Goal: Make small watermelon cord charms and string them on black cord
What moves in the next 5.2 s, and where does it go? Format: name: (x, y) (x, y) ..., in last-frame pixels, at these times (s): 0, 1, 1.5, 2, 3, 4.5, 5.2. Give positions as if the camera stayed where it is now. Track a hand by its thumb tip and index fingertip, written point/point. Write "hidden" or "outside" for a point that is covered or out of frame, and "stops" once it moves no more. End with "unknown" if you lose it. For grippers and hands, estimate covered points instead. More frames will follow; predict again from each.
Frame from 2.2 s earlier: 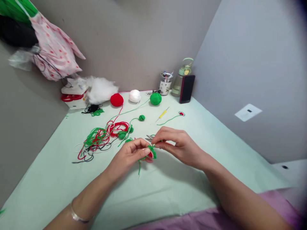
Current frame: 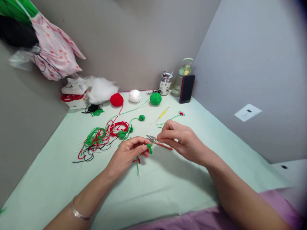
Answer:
crocheted watermelon slice charm: (148, 149) (147, 150) (151, 156) (147, 148) (140, 139) (144, 143) (151, 148)
small yarn needle: (154, 142) (147, 137) (148, 138) (176, 116) (150, 143) (150, 140) (150, 137)
left hand: (149, 145)/(150, 145) (151, 145)/(147, 145) (155, 152)/(147, 152) (149, 143)/(147, 143) (145, 138)/(140, 138) (147, 144)/(148, 143) (154, 150)/(154, 153)
right hand: (161, 138)/(158, 143) (151, 143)/(146, 144) (157, 141)/(157, 148) (174, 117)/(171, 119) (156, 143)/(152, 147) (149, 143)/(151, 145) (150, 141)/(154, 144)

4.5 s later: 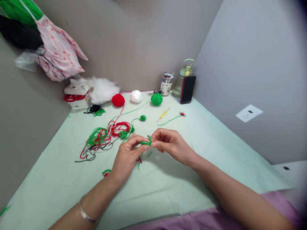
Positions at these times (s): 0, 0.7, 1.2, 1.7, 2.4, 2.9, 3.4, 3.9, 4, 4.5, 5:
crocheted watermelon slice charm: (145, 143) (152, 148) (155, 156) (155, 157) (141, 138) (142, 139) (143, 141) (114, 139) (104, 141) (118, 155) (118, 155)
red-handled thread snips: (155, 140) (155, 140) (155, 140) (155, 140) (159, 136) (155, 139) (155, 140) (164, 144) stops
small yarn needle: (152, 141) (152, 137) (157, 133) (170, 121) hidden hidden hidden hidden hidden (148, 134) (165, 122)
short green yarn offcut: hidden hidden hidden hidden hidden hidden (147, 131) (147, 131) (147, 131) (147, 136) (160, 135)
left hand: (149, 144)/(150, 143) (156, 150)/(155, 153) (162, 160)/(159, 160) (159, 155)/(157, 159) (145, 139)/(145, 132) (146, 140)/(145, 128) (148, 142)/(147, 130) (124, 129)/(127, 129) (119, 126)/(121, 129) (132, 133)/(132, 130) (152, 148)/(151, 149)
right hand: (151, 143)/(153, 145) (152, 141)/(156, 144) (155, 132)/(158, 137) (169, 117)/(172, 122) (163, 136)/(160, 139) (156, 138)/(157, 145) (156, 138)/(157, 146) (152, 137)/(146, 136) (148, 140)/(141, 138) (151, 137)/(146, 135) (165, 119)/(165, 120)

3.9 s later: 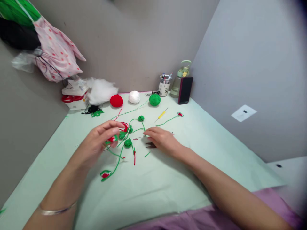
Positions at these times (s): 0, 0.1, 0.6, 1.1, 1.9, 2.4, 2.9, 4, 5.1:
crocheted watermelon slice charm: (112, 139) (102, 141) (116, 155) (116, 155) (116, 155) (116, 155) (116, 155) hidden hidden
crocheted watermelon slice charm: (180, 114) (180, 114) (180, 114) (180, 114) (180, 114) hidden hidden (180, 114) (143, 142)
small yarn needle: hidden hidden (146, 134) (162, 122) (161, 122) (171, 113) (174, 109) hidden hidden
short green yarn offcut: (144, 128) (144, 128) (144, 136) (156, 135) (156, 138) (155, 142) hidden hidden hidden
left hand: (122, 129)/(124, 129) (116, 127)/(119, 129) (129, 133)/(130, 130) (149, 148)/(149, 149) (153, 153)/(149, 155) (152, 149)/(149, 153) (153, 150)/(150, 154) (147, 143)/(145, 147) (146, 143)/(143, 142)
right hand: (149, 137)/(144, 136) (146, 140)/(139, 138) (148, 137)/(144, 135) (162, 119)/(162, 120) (163, 118)/(163, 119) (173, 111)/(174, 111) (174, 112)/(175, 112) (180, 114)/(181, 112) (156, 138)/(145, 133)

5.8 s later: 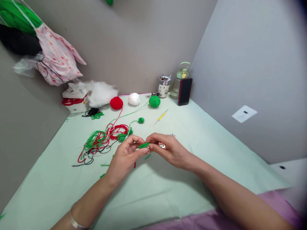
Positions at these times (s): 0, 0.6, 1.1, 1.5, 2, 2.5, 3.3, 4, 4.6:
crocheted watermelon slice charm: (144, 146) (145, 145) (145, 147) (145, 148) (146, 149) (141, 146) (139, 145) (133, 139) (138, 143)
small yarn needle: (148, 143) (154, 140) (151, 145) (153, 146) (152, 148) hidden hidden (154, 155) (148, 137)
left hand: (148, 147)/(143, 144) (147, 146)/(146, 143) (147, 146)/(148, 146) (148, 146)/(149, 148) (149, 148)/(149, 148) (147, 146)/(145, 146) (146, 144)/(142, 148) (139, 138)/(134, 138) (144, 142)/(140, 140)
right hand: (150, 147)/(147, 149) (159, 135)/(155, 140) (160, 138)/(156, 145) (162, 136)/(157, 143) (159, 140)/(154, 148) (150, 149)/(145, 151) (148, 156)/(144, 159) (156, 156)/(160, 159) (154, 139)/(153, 141)

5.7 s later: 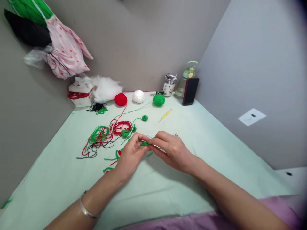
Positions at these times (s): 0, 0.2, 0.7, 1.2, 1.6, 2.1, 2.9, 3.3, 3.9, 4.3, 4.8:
crocheted watermelon slice charm: (144, 144) (145, 143) (147, 143) (148, 141) (148, 141) (148, 143) (149, 144) (145, 147) (146, 147) (147, 148) (151, 147)
small yarn needle: (149, 137) (149, 138) (152, 132) (156, 136) (156, 140) (157, 140) (155, 141) (158, 138) (162, 133) (167, 132) (173, 132)
left hand: (151, 145)/(148, 142) (151, 146)/(147, 142) (153, 144)/(148, 142) (153, 143)/(152, 140) (152, 142)/(152, 141) (153, 143)/(153, 142) (153, 144)/(152, 144) (151, 146)/(148, 147) (152, 148)/(147, 149) (154, 148)/(149, 149) (155, 149)/(153, 147)
right hand: (152, 145)/(148, 143) (152, 146)/(147, 143) (152, 146)/(150, 143) (160, 137)/(152, 133) (165, 134)/(160, 139) (166, 134)/(160, 140) (157, 139)/(156, 141) (155, 145)/(150, 147) (160, 133)/(161, 140) (167, 127)/(167, 130) (175, 131)/(174, 135)

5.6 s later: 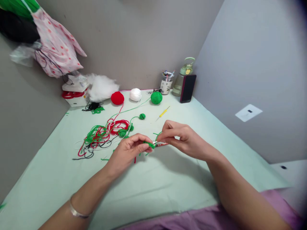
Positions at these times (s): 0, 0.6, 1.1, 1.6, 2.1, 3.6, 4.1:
crocheted watermelon slice charm: (150, 145) (152, 150) (150, 146) (142, 145) (149, 149) (152, 148) (148, 147)
small yarn needle: (155, 142) (155, 146) (161, 140) (168, 134) (177, 126) (155, 145) hidden
left hand: (150, 144)/(152, 144) (152, 146)/(153, 148) (150, 143)/(149, 145) (150, 146)/(146, 146) (152, 150)/(151, 150) (151, 147)/(153, 148) (151, 145)/(150, 145)
right hand: (163, 139)/(157, 144) (159, 144)/(155, 148) (153, 142)/(148, 143) (151, 148)/(147, 151) (170, 126)/(170, 132) (158, 142)/(155, 147) (153, 143)/(147, 144)

